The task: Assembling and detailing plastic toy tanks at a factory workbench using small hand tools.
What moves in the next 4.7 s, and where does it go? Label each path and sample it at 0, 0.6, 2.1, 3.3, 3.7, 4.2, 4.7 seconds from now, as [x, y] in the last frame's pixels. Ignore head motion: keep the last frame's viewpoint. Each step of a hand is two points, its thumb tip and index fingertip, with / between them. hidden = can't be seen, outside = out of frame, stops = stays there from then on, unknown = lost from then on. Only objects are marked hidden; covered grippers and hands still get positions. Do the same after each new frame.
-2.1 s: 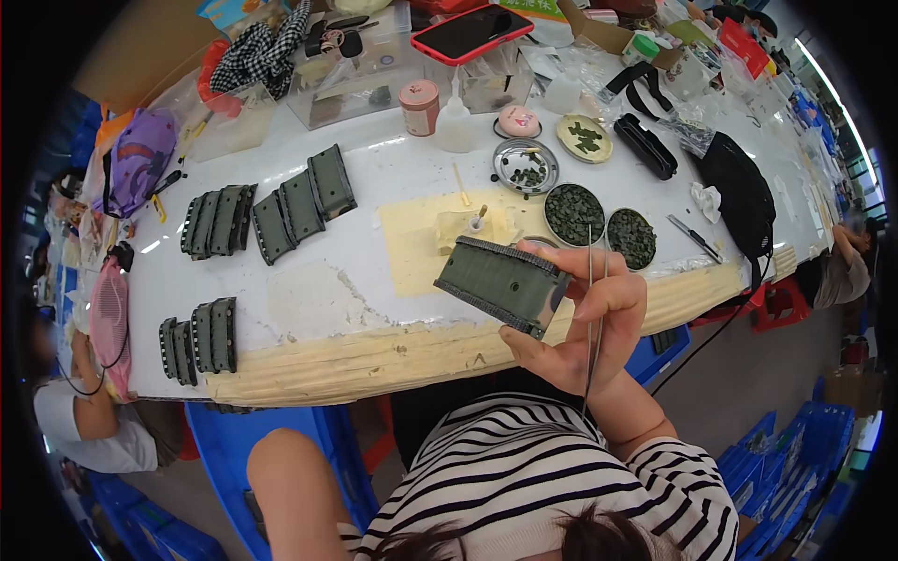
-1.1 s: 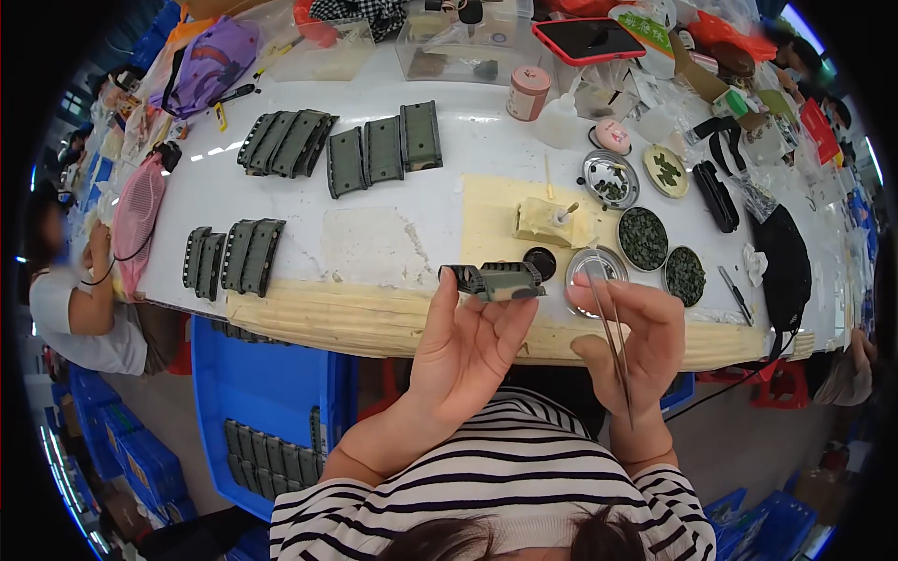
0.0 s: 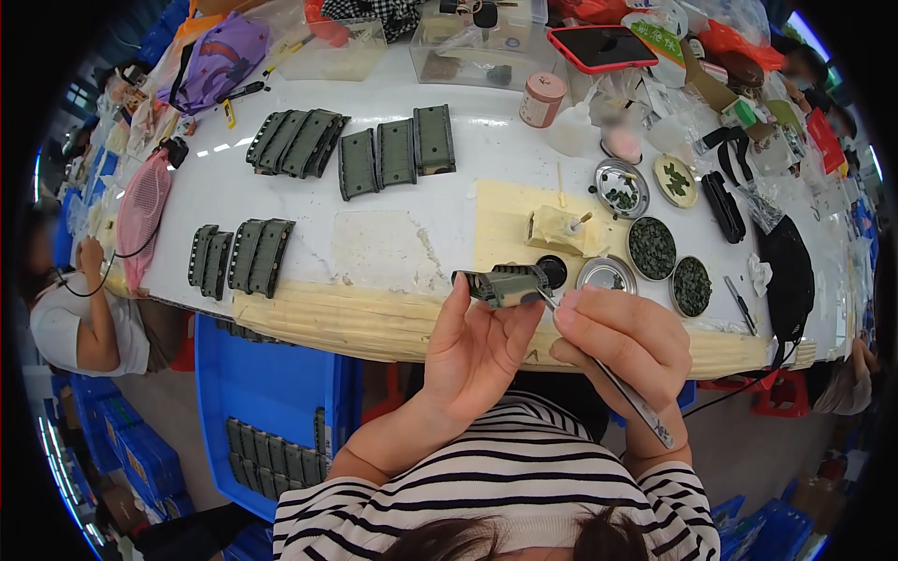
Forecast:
green camouflage toy tank hull: [502, 286] [527, 328] [536, 328] [519, 311] [515, 307] [520, 311] [531, 323]
metal tweezers: [605, 367] [637, 315] [670, 268] [616, 361] [591, 400] [602, 384] [602, 362]
left hand: [448, 279]/[510, 265] [519, 373]/[487, 299] [531, 347]/[524, 304] [525, 317]/[532, 329] [528, 321]/[532, 331] [529, 326]/[537, 336] [533, 340]/[505, 260]
right hand: [557, 347]/[565, 315] [550, 372]/[612, 318] [668, 253]/[672, 253] [551, 336]/[549, 311] [558, 351]/[553, 325] [555, 339]/[561, 325] [577, 306]/[582, 287]

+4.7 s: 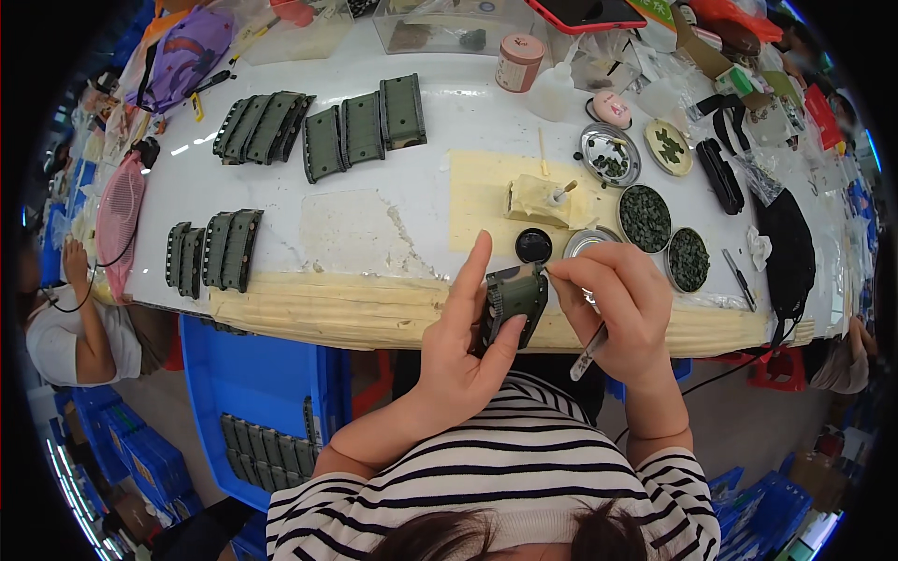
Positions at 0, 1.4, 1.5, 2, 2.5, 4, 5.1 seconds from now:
green camouflage toy tank hull: [512, 304] [510, 315] [504, 312] [507, 315] [526, 320] [526, 329] [489, 310]
metal tweezers: [592, 346] [679, 321] [715, 282] [696, 278] [674, 312] [591, 391] [613, 220]
left hand: [516, 322]/[480, 237] [510, 332]/[492, 252] [509, 319]/[493, 248] [512, 321]/[501, 252] [523, 335]/[517, 264] [521, 342]/[529, 264] [477, 292]/[500, 256]
right hand: [563, 284]/[567, 264] [627, 284]/[643, 261] [691, 258]/[694, 249] [687, 267]/[690, 261] [638, 280]/[643, 278] [537, 329]/[541, 306] [575, 198]/[580, 179]

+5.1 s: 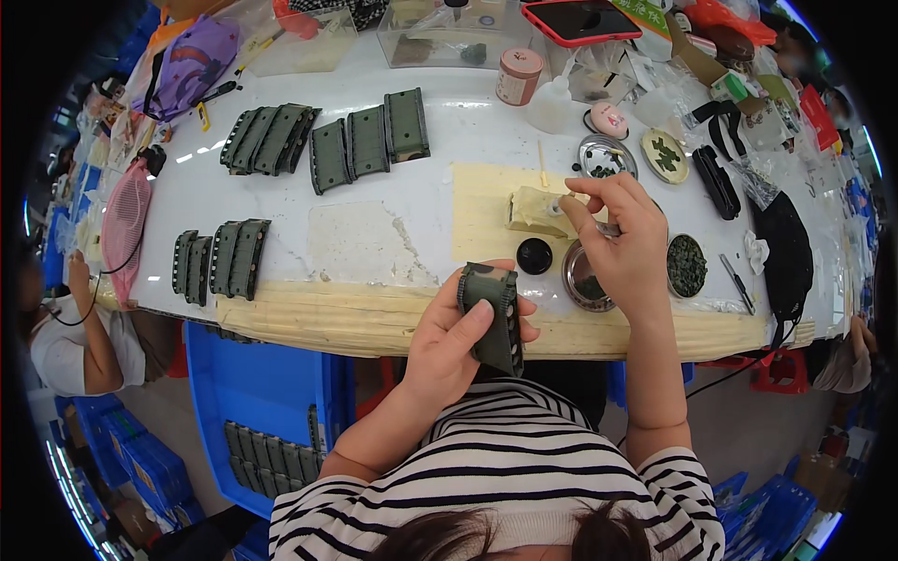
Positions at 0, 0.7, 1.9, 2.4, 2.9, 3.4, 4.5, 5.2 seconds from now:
green camouflage toy tank hull: [491, 317] [500, 336] [478, 315] [482, 331] [487, 336] [489, 330] [495, 325] [494, 298]
metal tweezers: [610, 229] [627, 297] [630, 263] [613, 365] [603, 363] [596, 362] [690, 303] [645, 239]
thin glue applicator stick: [568, 198] [544, 275] [566, 202] [566, 202] [566, 202] [566, 202] [566, 202] [584, 203]
left hand: [480, 300]/[501, 265] [477, 295]/[524, 276] [479, 305]/[492, 270] [470, 300]/[506, 280] [481, 311]/[514, 285] [482, 312]/[509, 280] [501, 322]/[504, 281] [470, 315]/[511, 254]
right hand: [573, 208]/[578, 189] [576, 261]/[569, 253] [600, 224]/[593, 196] [564, 381]/[584, 336] [552, 366]/[560, 331] [544, 357]/[552, 331] [645, 277]/[629, 270] [604, 211]/[605, 198]

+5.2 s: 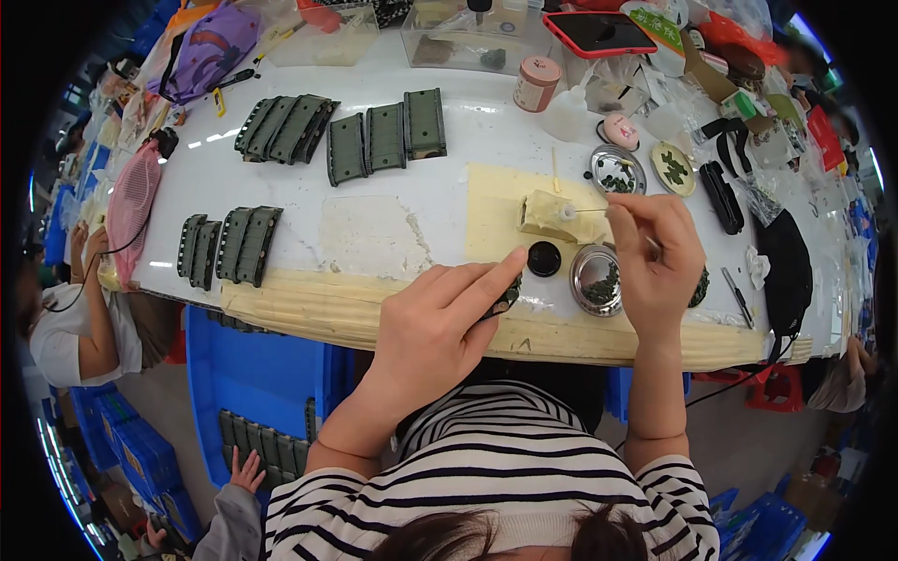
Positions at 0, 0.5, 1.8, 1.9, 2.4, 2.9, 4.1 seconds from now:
green camouflage toy tank hull: [502, 297] [511, 308] [404, 236] [408, 231] [404, 238] stops
metal tweezers: [651, 247] [630, 306] [637, 277] [642, 276] [658, 275] [657, 279] [664, 286]
thin glue applicator stick: [595, 209] [548, 285] [572, 201] stops
left hand: [478, 313]/[522, 254] [480, 322]/[529, 267] [408, 227]/[391, 207] [404, 231]/[391, 213] outside outside [319, 162]/[303, 137]
right hand: [613, 218]/[614, 205] [568, 266]/[565, 263] [601, 223]/[606, 205] [611, 221]/[615, 210] [636, 221]/[632, 217] [637, 220]/[633, 216] [647, 227]/[638, 222]

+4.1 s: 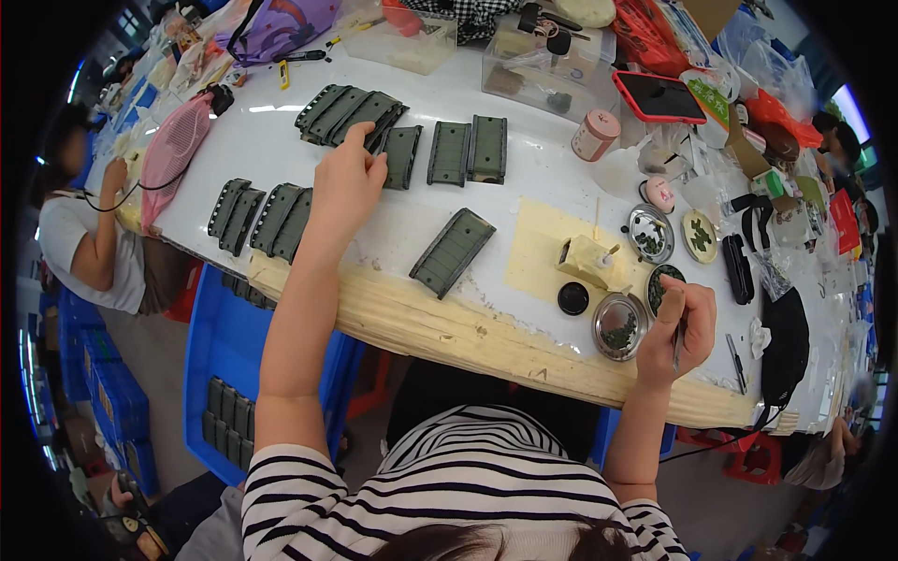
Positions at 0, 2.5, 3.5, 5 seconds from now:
green camouflage toy tank hull: [400, 157] [574, 314] [559, 326] [511, 320]
metal tweezers: [678, 341] [615, 381] [603, 392] [691, 367]
left hand: [383, 159]/[371, 131] outside unknown
right hand: [672, 286]/[666, 281] [554, 349]/[579, 345] [549, 355]/[566, 339] [678, 336]/[654, 339]

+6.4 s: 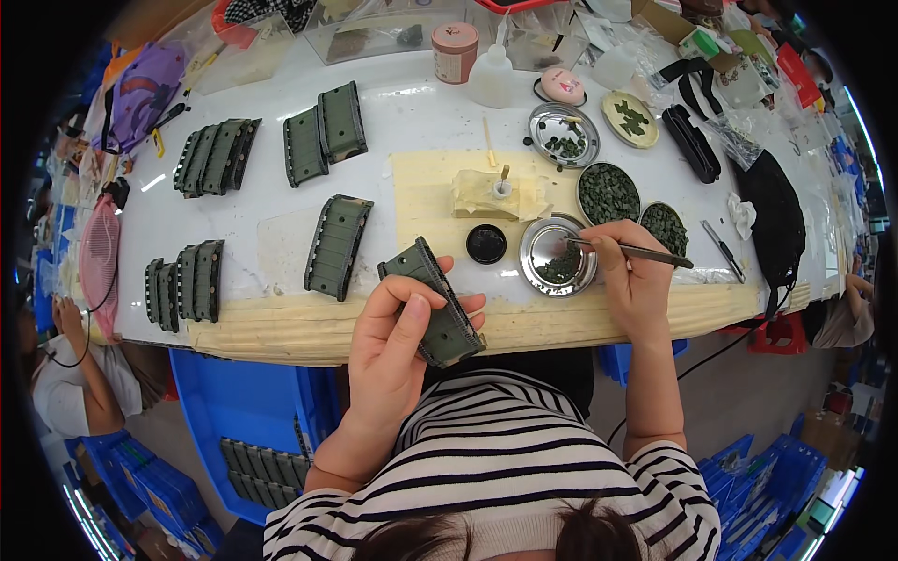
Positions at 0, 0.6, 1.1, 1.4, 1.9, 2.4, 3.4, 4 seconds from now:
green camouflage toy tank hull: [432, 303] [471, 325] [460, 325] [461, 323] [461, 322] [461, 320] [416, 300] [369, 298]
metal tweezers: [629, 250] [562, 293] [556, 307] [553, 304] [552, 299] [550, 294] [598, 255] [564, 251]
left hand: [414, 295]/[438, 303] [436, 286]/[468, 325] [426, 282]/[445, 327] [427, 278]/[452, 324] [428, 276]/[456, 322] [429, 276]/[457, 322] [410, 294]/[400, 233] [362, 301]/[355, 239]
right hand: [592, 236]/[590, 236] [511, 298]/[491, 298] [505, 323]/[488, 298] [499, 322]/[484, 297] [504, 310]/[486, 292] [503, 306]/[487, 292] [589, 237]/[538, 248] [522, 239]/[515, 237]

